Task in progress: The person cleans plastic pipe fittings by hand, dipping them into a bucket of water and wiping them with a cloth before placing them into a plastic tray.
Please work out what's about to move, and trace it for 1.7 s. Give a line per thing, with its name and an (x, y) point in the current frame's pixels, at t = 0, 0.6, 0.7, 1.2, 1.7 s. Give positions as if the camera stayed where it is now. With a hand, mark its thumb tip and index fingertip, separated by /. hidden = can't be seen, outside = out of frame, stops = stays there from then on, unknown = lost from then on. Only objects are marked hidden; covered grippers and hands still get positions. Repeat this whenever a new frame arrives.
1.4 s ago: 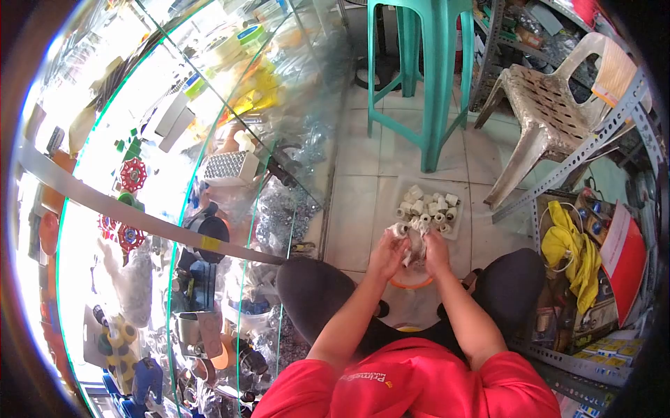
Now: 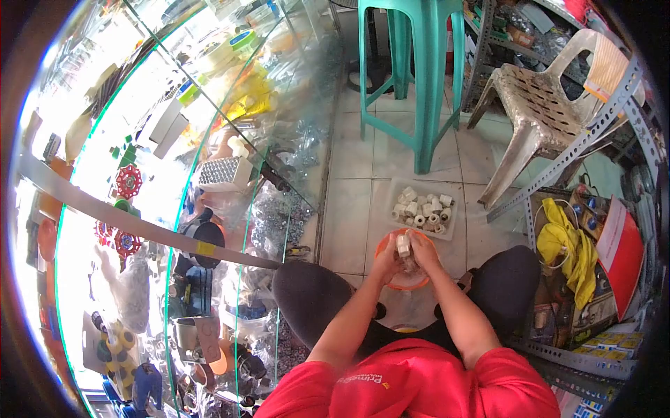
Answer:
white plastic pipe fitting: (403, 243) (410, 234) (413, 230) hidden hidden
white wiping cloth: (406, 261) (396, 253) (395, 254) (395, 245) (389, 247)
right hand: (411, 233)/(409, 234) (417, 235)/(411, 235) (421, 232)/(413, 233) (403, 253)/(404, 236) (405, 251)/(406, 233)

